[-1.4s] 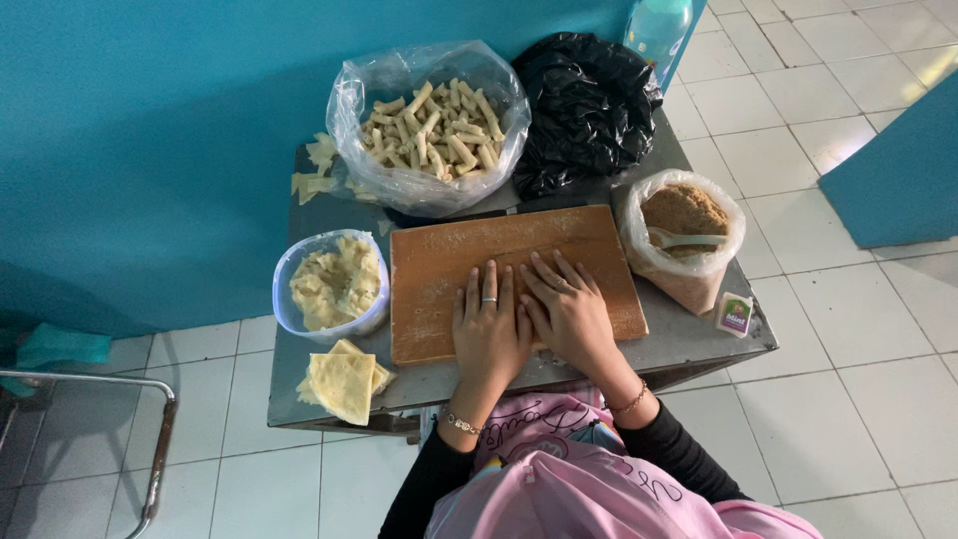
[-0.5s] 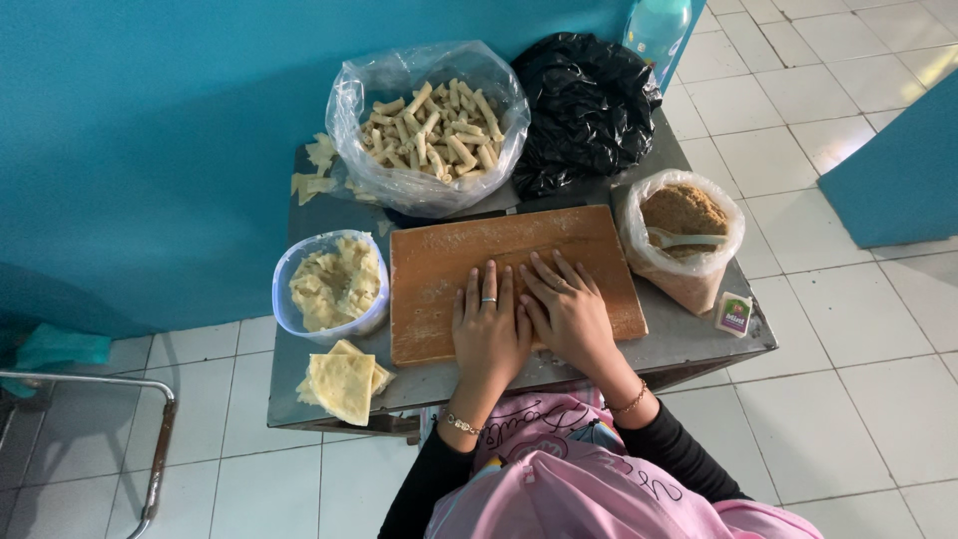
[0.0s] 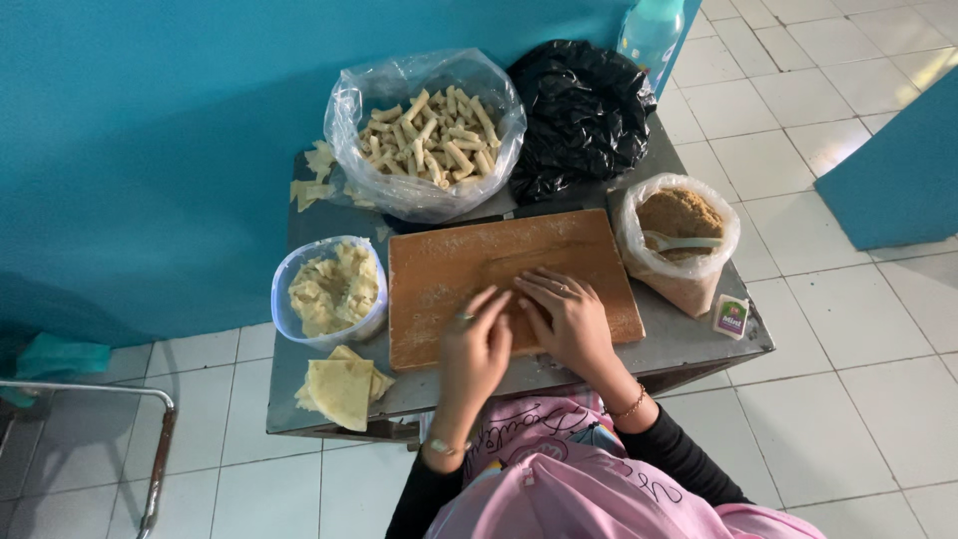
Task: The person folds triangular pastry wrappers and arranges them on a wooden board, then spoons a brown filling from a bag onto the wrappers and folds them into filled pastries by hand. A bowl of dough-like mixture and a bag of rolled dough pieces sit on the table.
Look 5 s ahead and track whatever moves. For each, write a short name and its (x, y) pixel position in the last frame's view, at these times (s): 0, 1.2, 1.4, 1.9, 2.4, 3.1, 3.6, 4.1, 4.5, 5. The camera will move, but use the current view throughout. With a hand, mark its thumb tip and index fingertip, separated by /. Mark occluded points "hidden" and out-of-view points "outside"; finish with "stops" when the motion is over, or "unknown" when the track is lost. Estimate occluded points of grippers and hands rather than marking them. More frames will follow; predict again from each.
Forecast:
stack of triangular pastry wrappers: (340, 391) (346, 393) (339, 391) (322, 388) (501, 366) (516, 376) (524, 368) (501, 327) (506, 336) (505, 327)
left hand: (501, 313)/(506, 292) (325, 384)/(310, 378) (320, 380)/(309, 379) (290, 378)/(285, 374) (481, 347)/(484, 344) (504, 361)/(506, 354) (507, 351)/(504, 339) (515, 348)/(490, 305) (501, 345)/(484, 312) (508, 348)/(499, 327)
right hand: (525, 303)/(519, 277) (523, 306)/(518, 283) (523, 305)/(517, 283) (523, 305)/(518, 284) (533, 371)/(519, 353) (533, 375)/(526, 359) (545, 355)/(539, 354) (531, 346)/(529, 340) (540, 326)/(532, 331) (517, 346)/(529, 346)

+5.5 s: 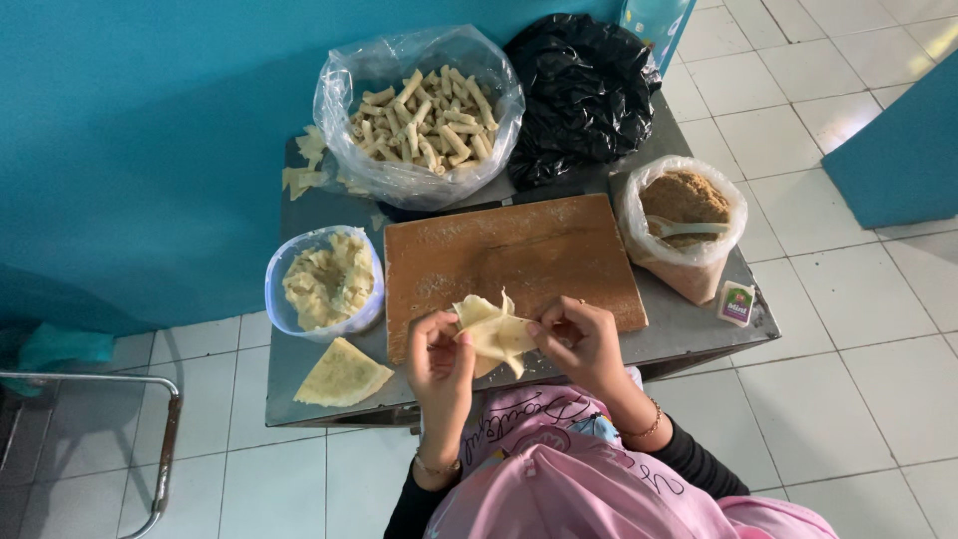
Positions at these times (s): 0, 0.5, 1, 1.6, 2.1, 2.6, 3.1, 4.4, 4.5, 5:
stack of triangular pastry wrappers: (491, 332) (515, 337) (513, 346) (445, 330) (414, 322) (437, 323) (453, 317) (517, 316) stops
thin triangular pastry wrapper: hidden hidden hidden (516, 323) (557, 309) (594, 315) (592, 295) stops
left hand: (469, 334)/(453, 318) (497, 351)/(495, 335) (496, 356)/(492, 347) (436, 356)/(417, 358) (384, 345)/(374, 353) (407, 339)/(395, 344) (433, 333)/(421, 333) (524, 357)/(517, 346) (524, 357)/(518, 347) (526, 359)/(525, 353)
right hand: (534, 326)/(550, 333) (535, 332)/(529, 308) (528, 324)/(538, 318) (546, 310)/(543, 310) (564, 301)/(566, 298) (574, 310)/(569, 297) (575, 276)/(573, 260) (539, 361)/(540, 346) (539, 362)/(539, 347) (548, 348)/(547, 344)

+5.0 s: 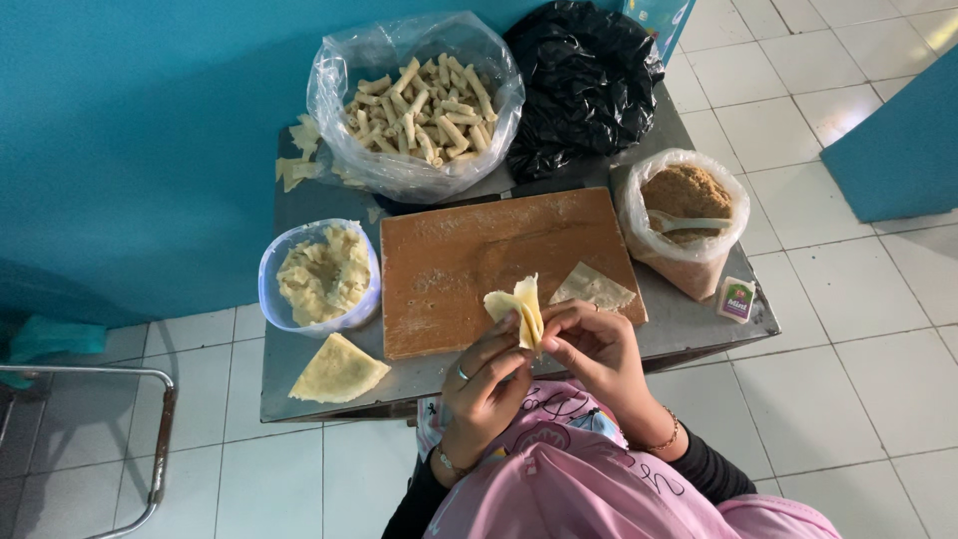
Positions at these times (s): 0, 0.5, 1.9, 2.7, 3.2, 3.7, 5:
stack of triangular pastry wrappers: (519, 310) (519, 310) (507, 325) (511, 318) (491, 325) (467, 317) (492, 329)
thin triangular pastry wrapper: hidden hidden hidden hidden hidden (501, 342) (534, 326)
left hand: (524, 355)/(523, 348) (526, 355)/(526, 351) (503, 346)/(490, 339) (514, 347)/(500, 343) (479, 331)/(463, 343) (460, 330)/(443, 340) (477, 328)/(464, 320)
right hand: (546, 343)/(545, 339) (553, 334)/(547, 327) (531, 340)/(529, 333) (528, 342)/(536, 337) (532, 341)/(529, 327) (541, 340)/(527, 316) (542, 317)/(554, 318)

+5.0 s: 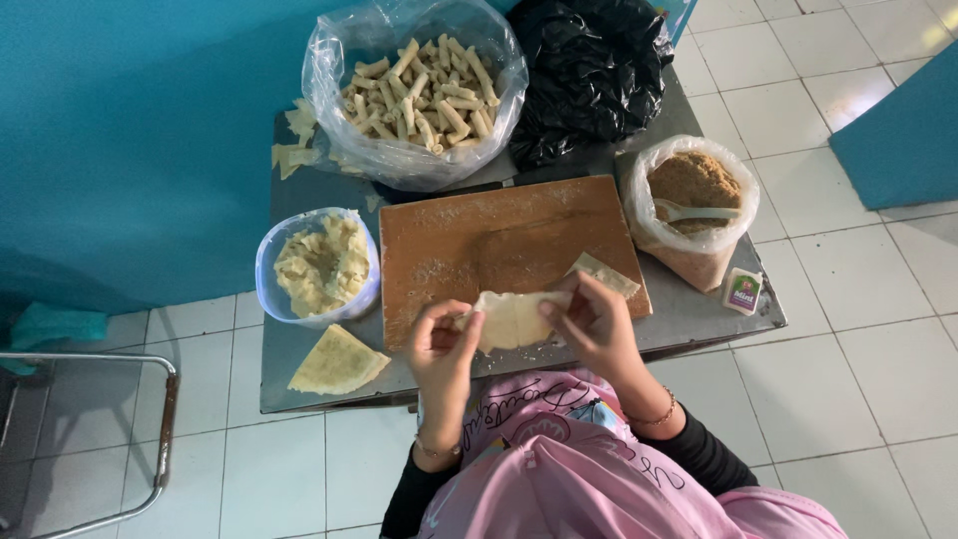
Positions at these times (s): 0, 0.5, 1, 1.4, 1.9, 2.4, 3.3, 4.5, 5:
stack of triangular pastry wrappers: (494, 319) (434, 311) (440, 309) (440, 306) (439, 307) (440, 308) (452, 310) stops
thin triangular pastry wrapper: (536, 316) (582, 283) (515, 292) (503, 282) (524, 283) (550, 218) (582, 174) (569, 208) (578, 215)
left hand: (478, 318)/(465, 310) (413, 313)/(396, 309) (422, 311)/(411, 313) (420, 308)/(411, 311) (422, 310)/(410, 313) (423, 308)/(414, 311) (437, 306)/(427, 312) stops
right hand: (544, 307)/(556, 308) (593, 272)/(606, 254) (540, 308)/(530, 259) (528, 290)/(495, 276) (515, 275)/(514, 267) (567, 226)/(562, 222) (597, 159)/(592, 152) (604, 218)/(602, 212) (617, 219)/(609, 206)

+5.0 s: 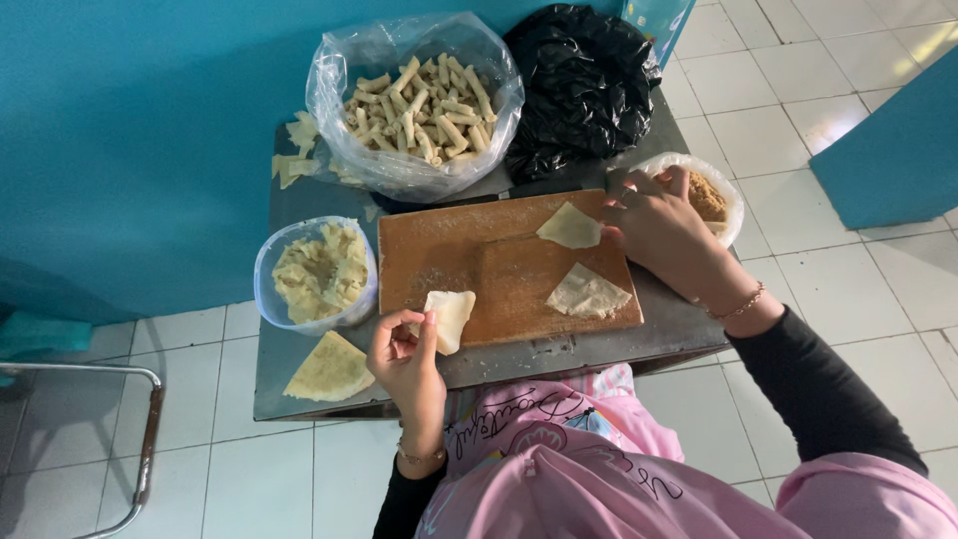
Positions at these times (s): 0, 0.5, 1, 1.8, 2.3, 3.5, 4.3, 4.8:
stack of triangular pastry wrappers: (448, 319) (452, 318) (483, 324) (453, 306) (442, 307) stops
thin triangular pastry wrapper: (570, 228) (548, 234) (575, 230) stops
thin triangular pastry wrapper: hidden hidden hidden (527, 242) (493, 222) (486, 247) (493, 236) (494, 235)
left hand: (431, 316)/(421, 320) (435, 316)/(425, 322) (468, 323)/(450, 312) (444, 305)/(421, 278) (431, 307)/(412, 283) stops
right hand: (608, 232)/(600, 220) (550, 237)/(551, 232) (489, 316)/(478, 291) (526, 230)/(521, 222) (495, 238)/(502, 235) (478, 245)/(478, 232) (503, 227)/(477, 212) (530, 239)/(524, 234)

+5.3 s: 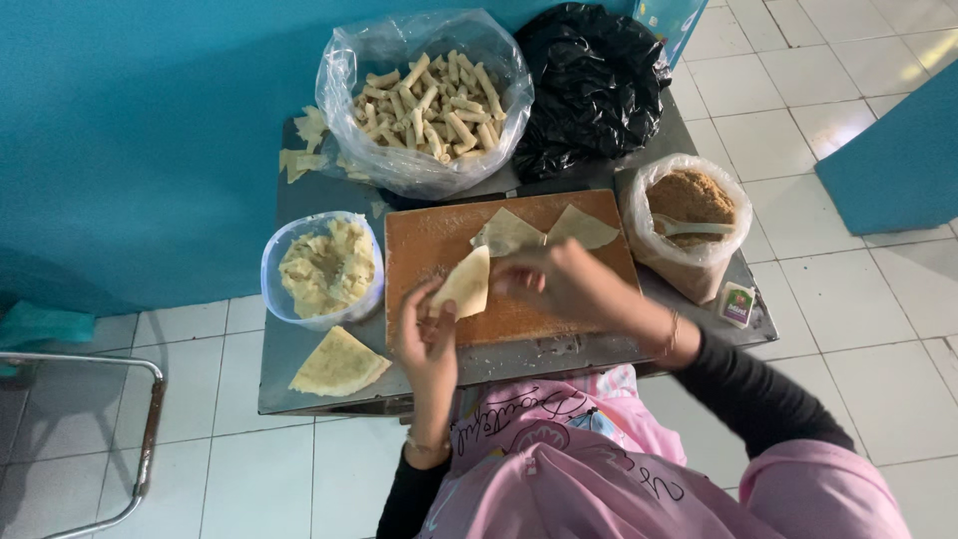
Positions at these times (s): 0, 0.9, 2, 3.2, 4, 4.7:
stack of triangular pastry wrappers: (464, 286) (499, 287) (487, 301) (336, 359) stops
left hand: (450, 304)/(437, 283) (486, 319)/(485, 314) (496, 331)/(482, 323) (303, 332)/(279, 334) (508, 342)/(493, 319) (505, 343)/(489, 320)
right hand: (509, 289)/(501, 279) (502, 302)/(509, 255) (510, 329)/(512, 318) (533, 318)/(534, 302) (520, 341)/(519, 326) (523, 346)/(522, 337)

